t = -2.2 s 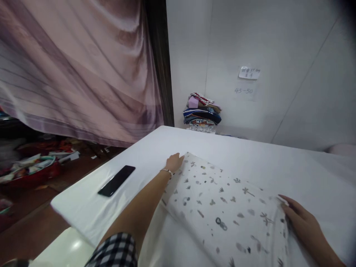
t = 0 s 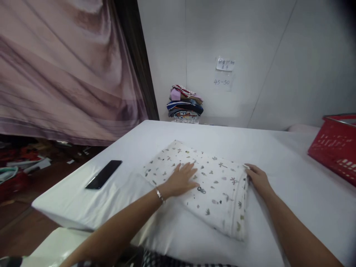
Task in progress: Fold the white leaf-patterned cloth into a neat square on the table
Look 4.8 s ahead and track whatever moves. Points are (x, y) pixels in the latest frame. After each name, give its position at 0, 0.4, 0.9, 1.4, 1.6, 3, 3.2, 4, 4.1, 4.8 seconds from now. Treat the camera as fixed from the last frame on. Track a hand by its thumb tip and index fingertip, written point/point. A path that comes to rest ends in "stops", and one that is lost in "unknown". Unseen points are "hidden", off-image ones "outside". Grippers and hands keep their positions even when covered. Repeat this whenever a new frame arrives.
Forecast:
white leaf-patterned cloth: (201, 182) (201, 183) (204, 182) (212, 186) (220, 190) (186, 176) (179, 176) (188, 173) stops
left hand: (197, 183)/(197, 169) (223, 250)/(220, 211) (221, 231)/(225, 214) (223, 226)/(227, 212) (231, 235)/(241, 220) (163, 183)/(164, 176) (161, 181)/(164, 176) (158, 173)/(157, 171) (157, 174)/(156, 171) (175, 176)/(170, 165)
right hand: (247, 170)/(244, 166) (247, 171)/(245, 166) (248, 172)/(248, 167) (260, 172)/(259, 167) (272, 164)/(267, 157) (181, 141)/(184, 141) unknown

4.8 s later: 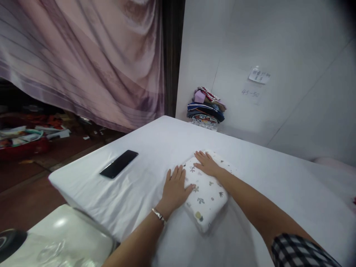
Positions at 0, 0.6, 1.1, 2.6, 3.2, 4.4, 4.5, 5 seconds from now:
white leaf-patterned cloth: (206, 185) (206, 184) (207, 183) (223, 204) (233, 221) (240, 215) stops
left hand: (194, 186)/(189, 171) (194, 186)/(188, 171) (192, 184)/(186, 171) (201, 206)/(199, 208) (204, 220)/(202, 213) (205, 171)/(202, 167) (204, 171)/(202, 166) unknown
right hand: (194, 164)/(194, 154) (209, 164)/(209, 156) (222, 167)/(223, 162) (252, 216)/(251, 201) (253, 220)/(249, 201) (219, 233)/(212, 217) (219, 234)/(212, 218) (217, 236)/(209, 218)

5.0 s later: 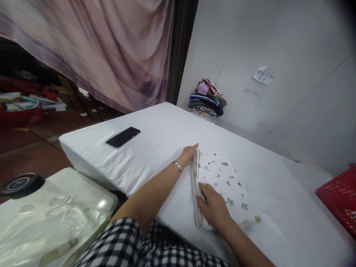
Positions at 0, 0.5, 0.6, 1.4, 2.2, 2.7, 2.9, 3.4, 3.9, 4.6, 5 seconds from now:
right hand: (201, 197)/(197, 186) (196, 202)/(194, 195) (196, 207)/(193, 201) (263, 216)/(260, 202) (256, 216)/(256, 202) (257, 221)/(253, 206) (259, 224)/(253, 206) (225, 205)/(225, 190) stops

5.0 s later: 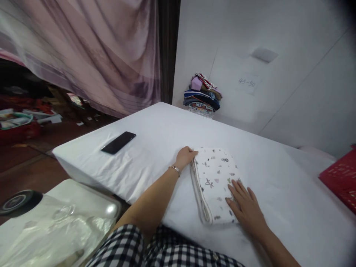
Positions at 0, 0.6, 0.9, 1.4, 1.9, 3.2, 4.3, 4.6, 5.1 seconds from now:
left hand: (196, 153)/(192, 154) (195, 152)/(191, 155) (197, 151)/(193, 154) (196, 151)/(193, 155) (200, 152)/(196, 155) (196, 157)/(194, 155) (196, 162)/(196, 162) (192, 163)/(193, 162) (193, 152)/(191, 156)

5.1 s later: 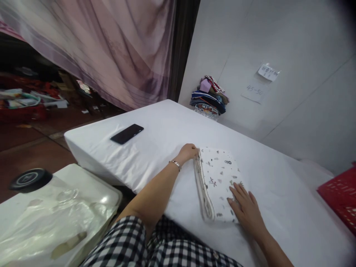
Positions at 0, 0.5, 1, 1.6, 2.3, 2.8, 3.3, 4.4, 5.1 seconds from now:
white leaf-patterned cloth: (220, 182) (219, 183) (219, 183) (218, 183) (222, 185) (222, 185) (222, 181) (220, 161) (220, 163)
left hand: (199, 151)/(196, 155) (199, 157)/(196, 159) (202, 151)/(197, 152) (196, 152)/(194, 151) (202, 154)/(197, 152) (206, 149)/(199, 149) unknown

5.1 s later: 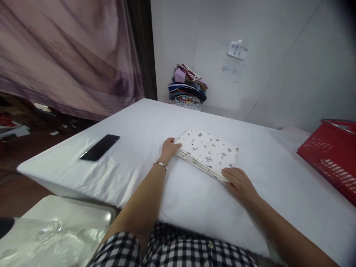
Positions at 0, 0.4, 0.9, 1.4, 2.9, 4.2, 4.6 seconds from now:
left hand: (181, 145)/(175, 140) (180, 143)/(177, 143) (178, 154)/(175, 152) (176, 151)/(175, 146) (175, 147)/(174, 145) (176, 150)/(175, 147) (176, 150)/(176, 147)
right hand: (227, 182)/(220, 175) (229, 184)/(220, 175) (208, 171)/(203, 162) (179, 153)/(181, 149) (179, 150)/(181, 151) stops

